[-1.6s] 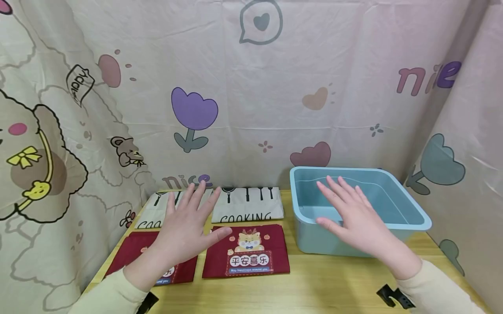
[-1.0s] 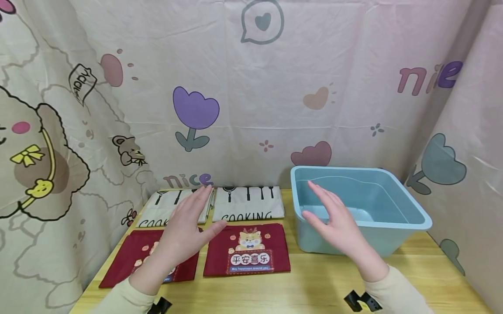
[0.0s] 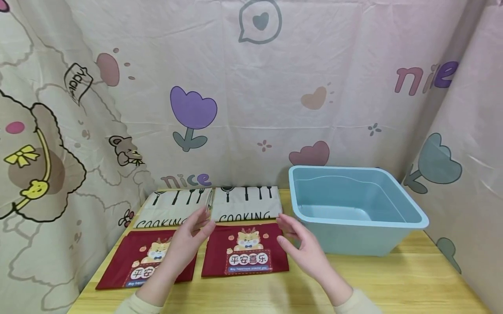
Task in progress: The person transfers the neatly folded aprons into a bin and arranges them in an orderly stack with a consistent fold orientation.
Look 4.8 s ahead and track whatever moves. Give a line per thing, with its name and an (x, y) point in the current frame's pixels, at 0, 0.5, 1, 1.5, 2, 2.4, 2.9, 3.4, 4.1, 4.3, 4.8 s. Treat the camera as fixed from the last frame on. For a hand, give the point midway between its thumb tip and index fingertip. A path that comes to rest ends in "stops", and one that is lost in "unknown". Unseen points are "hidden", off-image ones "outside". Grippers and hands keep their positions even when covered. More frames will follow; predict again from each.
folded red apron with cartoon print: (246, 249) (246, 249) (246, 249) (246, 249) (246, 249) (245, 250) (245, 249) (243, 248) (237, 241) (235, 239) (231, 233)
left hand: (204, 215) (204, 227) (202, 238) (201, 243) (202, 243) (201, 243) (201, 246) (198, 246) (190, 239) (188, 236) (179, 231)
right hand: (274, 227) (275, 240) (278, 247) (280, 248) (279, 247) (282, 245) (280, 246) (277, 247) (273, 242) (272, 240) (269, 233)

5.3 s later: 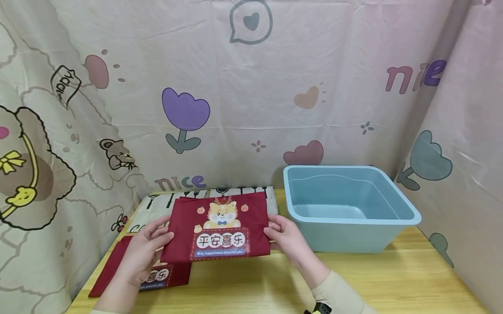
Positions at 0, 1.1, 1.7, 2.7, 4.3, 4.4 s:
folded red apron with cartoon print: (219, 228) (240, 197) (278, 182) (328, 181) (345, 186) (346, 186)
left hand: (165, 225) (182, 194) (221, 178) (275, 176) (299, 180) (298, 180)
right hand: (259, 225) (283, 194) (323, 180) (371, 179) unknown

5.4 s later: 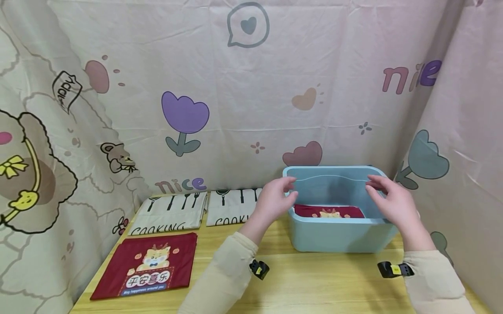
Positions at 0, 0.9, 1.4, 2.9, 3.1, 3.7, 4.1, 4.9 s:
left hand: (293, 186) (276, 190) (264, 193) (214, 220) (206, 223) (176, 229) (149, 235) (113, 250)
right hand: (366, 184) (346, 186) (328, 192) (265, 221) (255, 229) (233, 244) (223, 248) (204, 259)

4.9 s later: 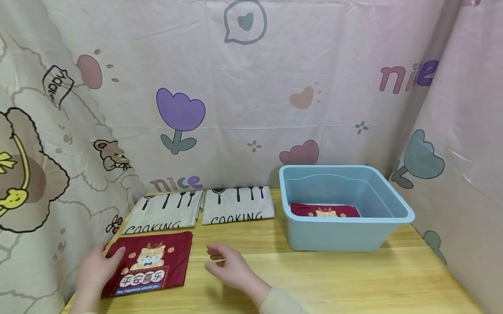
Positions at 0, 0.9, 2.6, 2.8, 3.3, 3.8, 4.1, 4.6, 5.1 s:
folded red apron with cartoon print: (144, 263) (143, 264) (150, 267) (150, 266) (153, 258) (155, 250) (157, 246) (166, 237) (176, 226)
left hand: (106, 250) (99, 262) unknown
right hand: (199, 259) (180, 264) (185, 260) (185, 260) (189, 253) (194, 245) (197, 241) (207, 233) (218, 222)

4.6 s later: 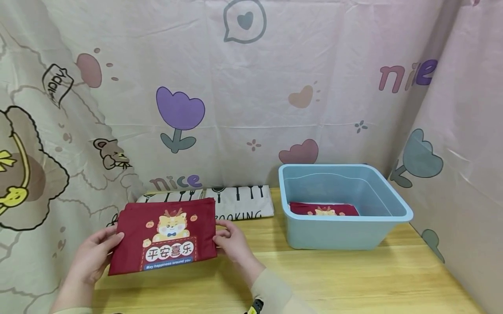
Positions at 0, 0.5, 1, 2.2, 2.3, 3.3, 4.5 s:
folded red apron with cartoon print: (166, 235) (176, 224) (188, 212) (235, 185) (243, 184) (293, 174) (331, 180)
right hand: (207, 232) (218, 221) (233, 209) (282, 186) (289, 185) (341, 175) (376, 176)

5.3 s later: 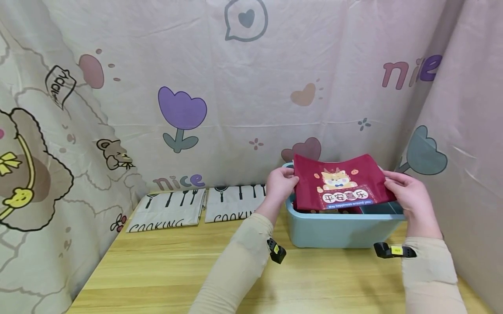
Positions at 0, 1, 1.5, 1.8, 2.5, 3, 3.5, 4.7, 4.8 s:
folded red apron with cartoon print: (340, 183) (327, 209) stops
left hand: (294, 175) (292, 170) (287, 176) (279, 179) (263, 186) (250, 196) (238, 206) (226, 217) (226, 218)
right hand: (382, 176) (372, 174) (355, 174) (344, 177) (315, 179) (293, 181) (281, 188) (255, 193) (254, 194)

